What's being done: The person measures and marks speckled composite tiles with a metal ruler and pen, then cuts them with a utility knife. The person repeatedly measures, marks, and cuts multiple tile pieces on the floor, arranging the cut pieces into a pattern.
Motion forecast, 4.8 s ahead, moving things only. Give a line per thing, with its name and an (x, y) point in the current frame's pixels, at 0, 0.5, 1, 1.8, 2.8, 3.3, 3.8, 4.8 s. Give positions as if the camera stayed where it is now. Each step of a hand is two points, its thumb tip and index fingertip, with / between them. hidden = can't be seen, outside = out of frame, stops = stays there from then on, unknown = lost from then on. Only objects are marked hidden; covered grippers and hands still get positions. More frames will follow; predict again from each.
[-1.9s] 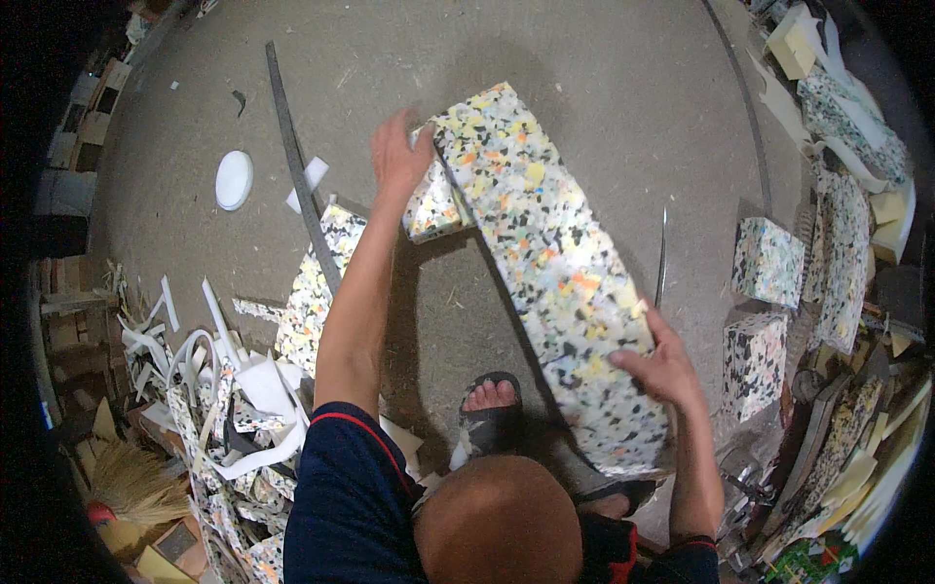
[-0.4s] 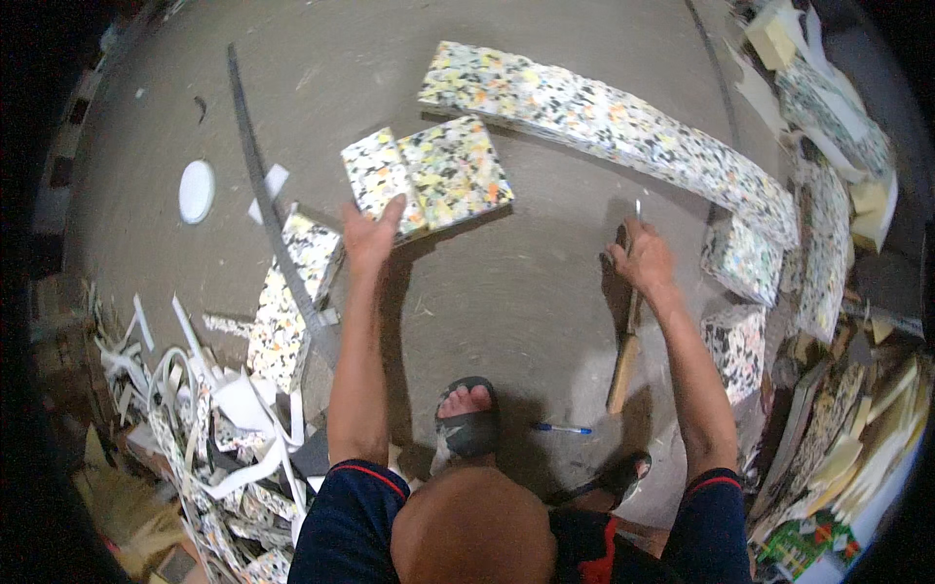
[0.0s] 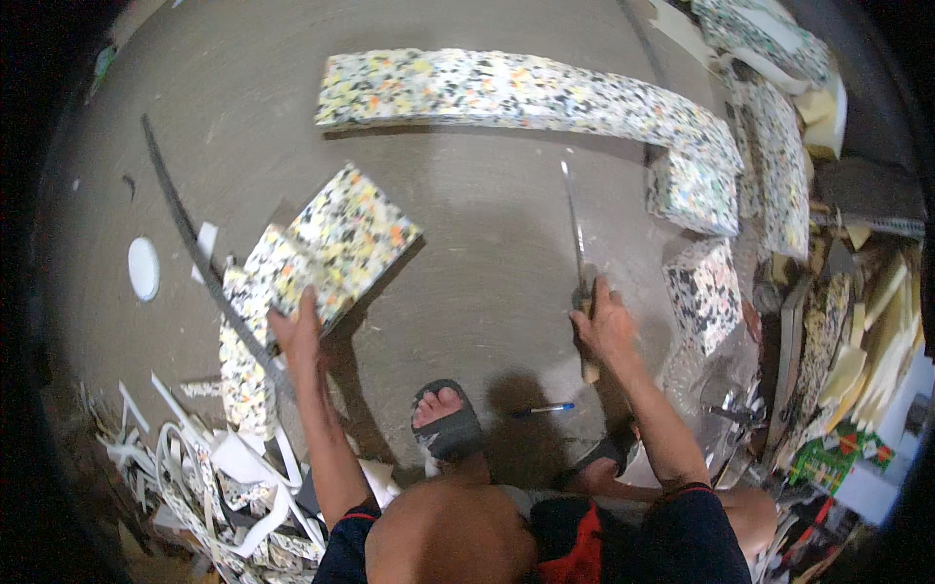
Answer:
long speckled foam strip: (544, 93) (544, 93) (544, 93) (507, 20) (510, 62) (510, 62) (510, 62) (497, 87)
small rectangular speckled foam block: (275, 274) (269, 263) (267, 264) (283, 268) (493, 275) (494, 266) (480, 266) (474, 293)
square speckled foam slab: (351, 237) (356, 236) (355, 237) (360, 244) (364, 237) (341, 294) (335, 349) (335, 349)
long knife with wooden handle: (581, 277) (591, 289) (586, 305) stops
left hand: (305, 291)/(277, 303) (335, 279)/(293, 250) (359, 309)/(324, 263) (311, 285)/(257, 285) (354, 244)/(302, 209) (315, 282)/(276, 278) (300, 180)/(297, 187) (398, 172)/(360, 164)
right hand: (574, 314)/(602, 274) (572, 328)/(597, 314) (601, 211)/(598, 220) (633, 41)/(620, 39) (523, 292)/(528, 249) (518, 305)/(560, 261) (519, 295)/(528, 247) (523, 288)/(527, 269)

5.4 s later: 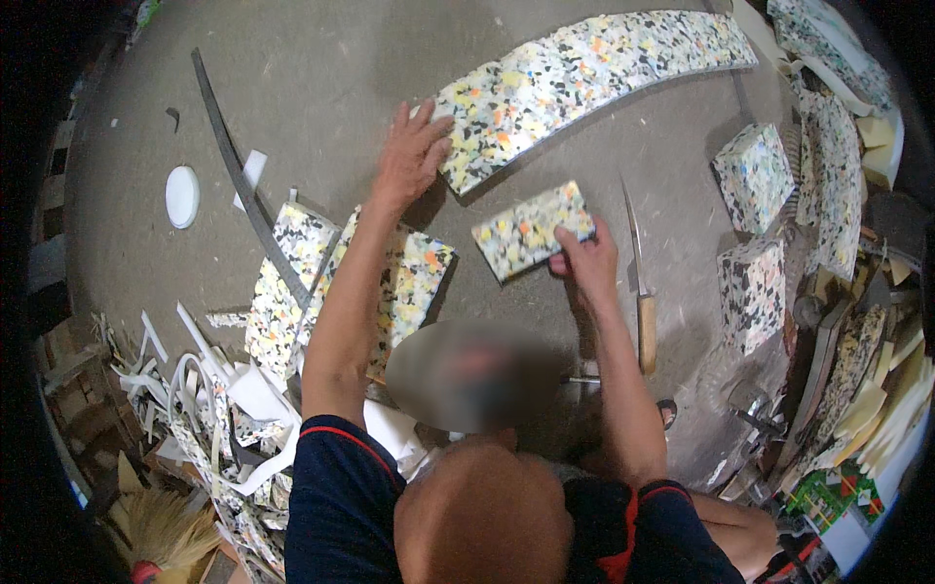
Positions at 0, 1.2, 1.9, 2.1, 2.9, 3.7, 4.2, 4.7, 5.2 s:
long speckled foam strip: (581, 70) (569, 83) (555, 76) (532, 74) (609, 61) (641, 87) stops
small rectangular speckled foam block: (533, 229) (525, 190) (534, 211) (523, 221) stops
metal spray gun with canister: (752, 409) (752, 409) (752, 409) (755, 407) (764, 398) (844, 487) (784, 377) (752, 349) (755, 288)
left hand: (443, 139)/(444, 114) (501, 180)/(494, 126) (425, 180)/(446, 134) (402, 185)/(435, 133) (462, 114)/(498, 64) (515, 154)/(496, 103) (502, 157)/(493, 106) (493, 152)/(484, 105) (488, 153)/(471, 104)
right hand: (557, 227)/(575, 214) (542, 181)/(572, 194) (545, 207)/(564, 211) (579, 269)/(584, 270) (776, 399)/(777, 397) (742, 340)/(670, 304) (740, 288)/(684, 285) (731, 275)/(677, 266) (736, 231)/(698, 249)

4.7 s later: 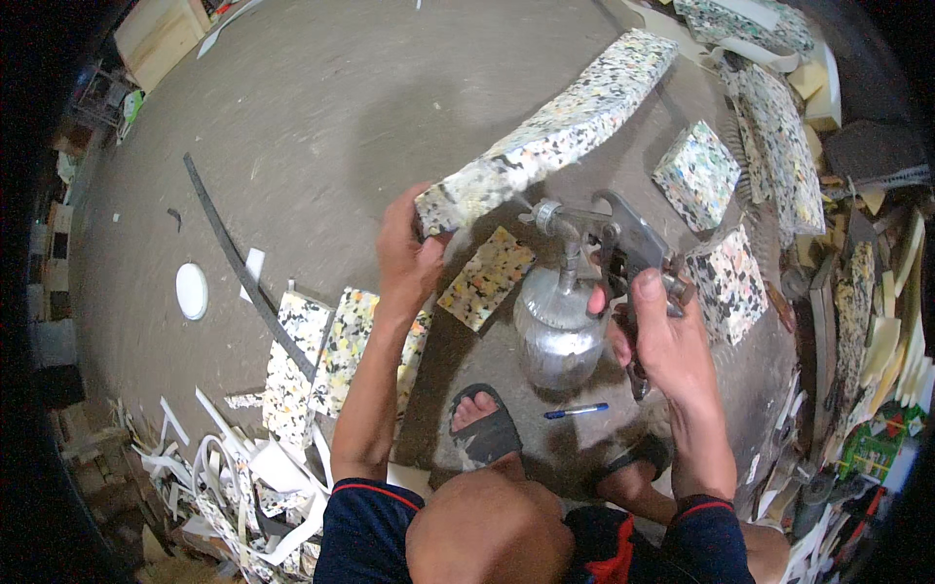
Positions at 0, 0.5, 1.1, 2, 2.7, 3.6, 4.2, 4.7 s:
long speckled foam strip: (562, 128) (562, 128) (563, 132) (552, 137) (497, 141) (509, 148) (494, 150) (491, 154)
small rectangular speckled foam block: (485, 277) (485, 277) (485, 277) (485, 277) (485, 277) (485, 277) (463, 260) (458, 258)
metal spray gun with canister: (576, 292) (629, 258) (602, 285) (671, 310) (773, 406) (738, 393) stops
left hand: (442, 223)/(426, 186) (439, 225)/(417, 188) (438, 236)/(423, 193) (407, 224)/(407, 185) (367, 210)/(357, 191) (407, 179)/(391, 170) (422, 184)/(415, 159) (423, 185)/(416, 160)
right hand: (636, 263)/(599, 274) (646, 227)/(627, 256) (624, 287)/(603, 309) (735, 292)/(704, 304) (810, 420)/(803, 411) (594, 363)/(603, 358) (474, 275)/(492, 280) (470, 271)/(485, 278)

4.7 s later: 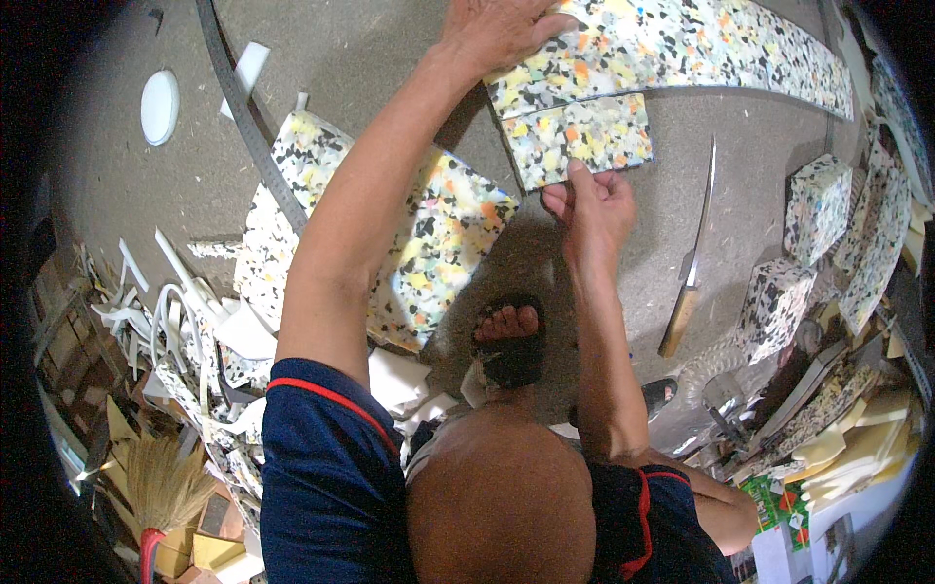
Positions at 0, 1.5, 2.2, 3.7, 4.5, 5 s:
long speckled foam strip: (684, 44) (667, 36) (684, 35) (690, 41) (652, 50) (647, 50)
left hand: (567, 19)/outside (573, 111)/(581, 16) outside (547, 35)/(544, 1) (612, 35)/outside (610, 13)/outside
right hand: (579, 160)/(588, 171) (564, 149)/(581, 168) (566, 157)/(567, 176) (533, 121)/(530, 145) (580, 126)/(591, 138) (579, 120)/(590, 139)

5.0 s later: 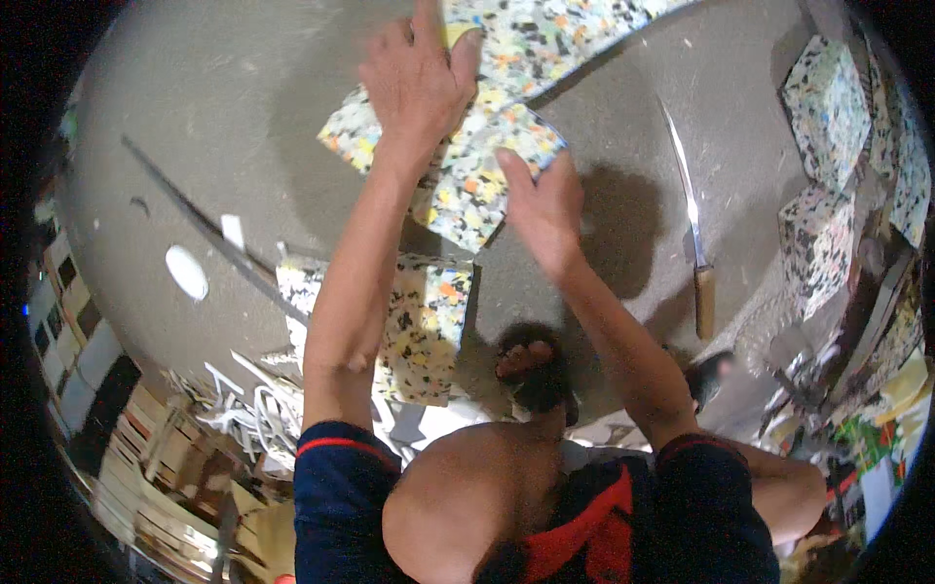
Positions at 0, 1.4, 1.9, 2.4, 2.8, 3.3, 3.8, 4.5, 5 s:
long speckled foam strip: (526, 44) outside outside (553, 29) hidden hidden hidden hidden hidden
small rectangular speckled foam block: (485, 175) (489, 162) (492, 171) (646, 247) hidden hidden hidden hidden hidden
left hand: (461, 35)/(420, 0) (436, 85)/(376, 69) (445, 93)/(385, 56) (407, 154)/(372, 126) unknown
right hand: (502, 156)/(529, 162) (503, 178)/(520, 179) (512, 183)/(519, 178) (704, 226)/(734, 168) unknown

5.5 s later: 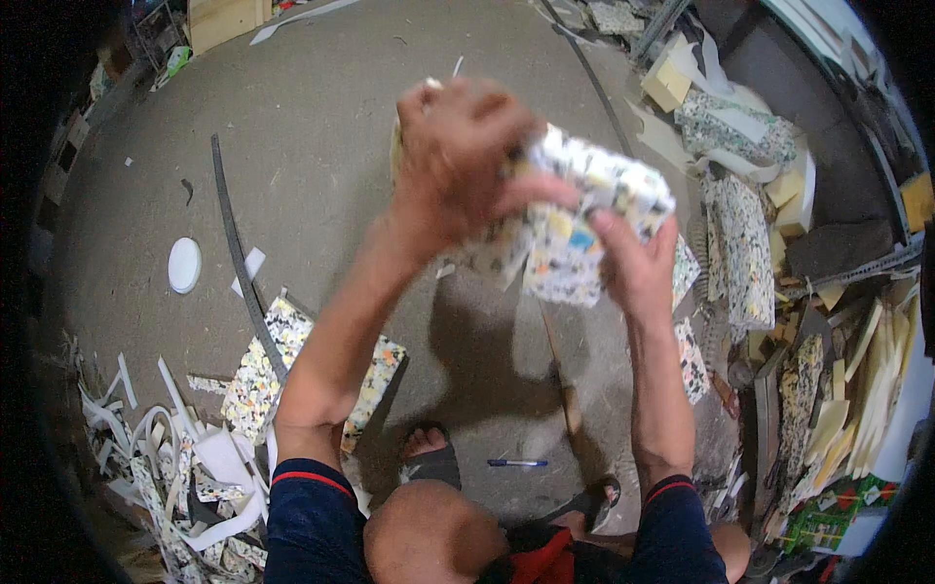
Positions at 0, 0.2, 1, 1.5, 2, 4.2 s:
long speckled foam strip: (489, 234) (492, 170) (515, 131) (532, 141) (523, 138) outside
small rectangular speckled foam block: (592, 219) (612, 186) (650, 122) (659, 129) (652, 143) (827, 109)
left hand: (565, 212)/(530, 114) (500, 121)/(390, 45) (525, 148)/(465, 119) (552, 166)/(505, 130) (536, 160)/(483, 127) (402, 8)/outside
right hand: (587, 208)/(601, 172) (636, 145)/(628, 132) (628, 139)/(657, 105) (616, 150)/(654, 125) (661, 153)/(660, 136) (755, 56)/(781, 26)

